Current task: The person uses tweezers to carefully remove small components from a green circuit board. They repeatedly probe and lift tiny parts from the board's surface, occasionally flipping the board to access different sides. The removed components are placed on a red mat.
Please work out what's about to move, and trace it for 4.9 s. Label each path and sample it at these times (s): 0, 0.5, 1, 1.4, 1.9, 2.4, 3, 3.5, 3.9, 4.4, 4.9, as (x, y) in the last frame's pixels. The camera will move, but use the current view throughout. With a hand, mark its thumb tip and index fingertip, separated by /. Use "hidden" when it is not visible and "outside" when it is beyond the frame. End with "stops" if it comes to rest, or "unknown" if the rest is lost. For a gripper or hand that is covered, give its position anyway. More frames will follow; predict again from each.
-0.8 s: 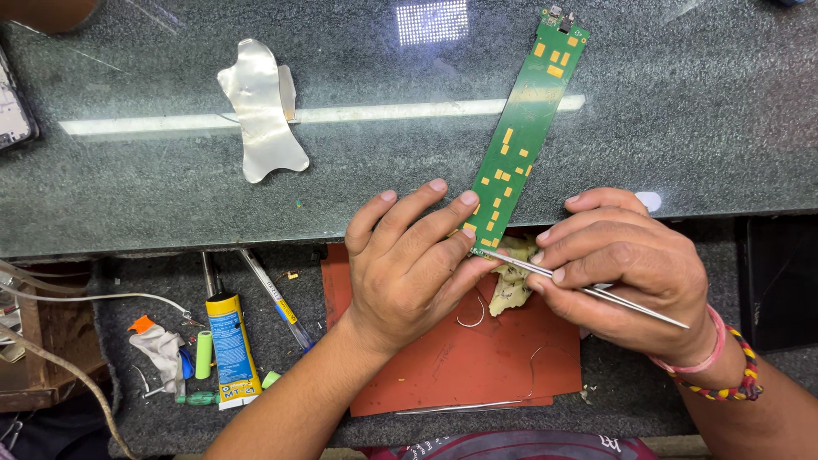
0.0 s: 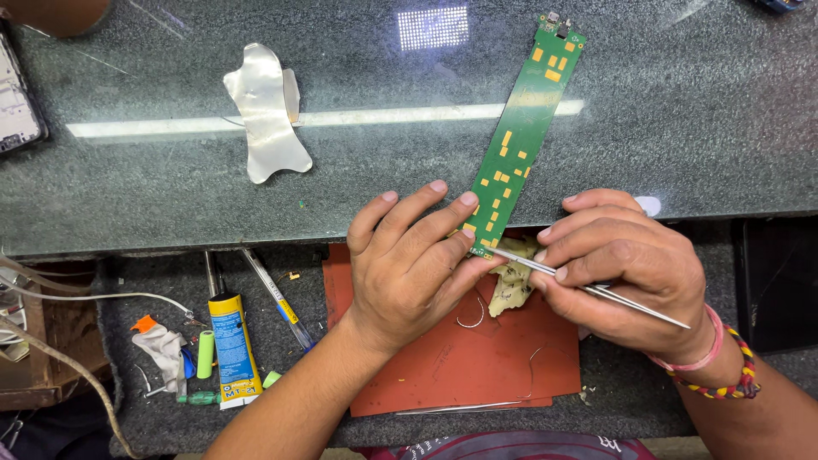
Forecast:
long green circuit board: (524, 135) (523, 134) (525, 135) (522, 134) (521, 134) (524, 145) (498, 165) (512, 170) (539, 180) (540, 167) (542, 164)
metal tweezers: (587, 287) (584, 290) (585, 292) (587, 285) (675, 299) (536, 298) (536, 285) (634, 318) (662, 267) (571, 246) (576, 241)
left hand: (496, 258)/(468, 238) (493, 259)/(468, 238) (494, 259)/(469, 239) (497, 259)/(468, 240) (501, 260)/(474, 232) (497, 266)/(483, 230) (428, 215)/(383, 167) (443, 257)/(415, 189) (443, 264)/(432, 220) (451, 258)/(432, 222) (453, 258)/(430, 226)
right hand: (537, 285)/(565, 280) (536, 287)/(564, 282) (538, 284)/(566, 281) (536, 280)/(567, 276) (604, 294)/(626, 291) (520, 322)/(536, 302) (521, 316)/(540, 288) (568, 341)/(587, 332) (590, 267)/(609, 256) (515, 248)/(526, 240) (521, 242)/(530, 235)

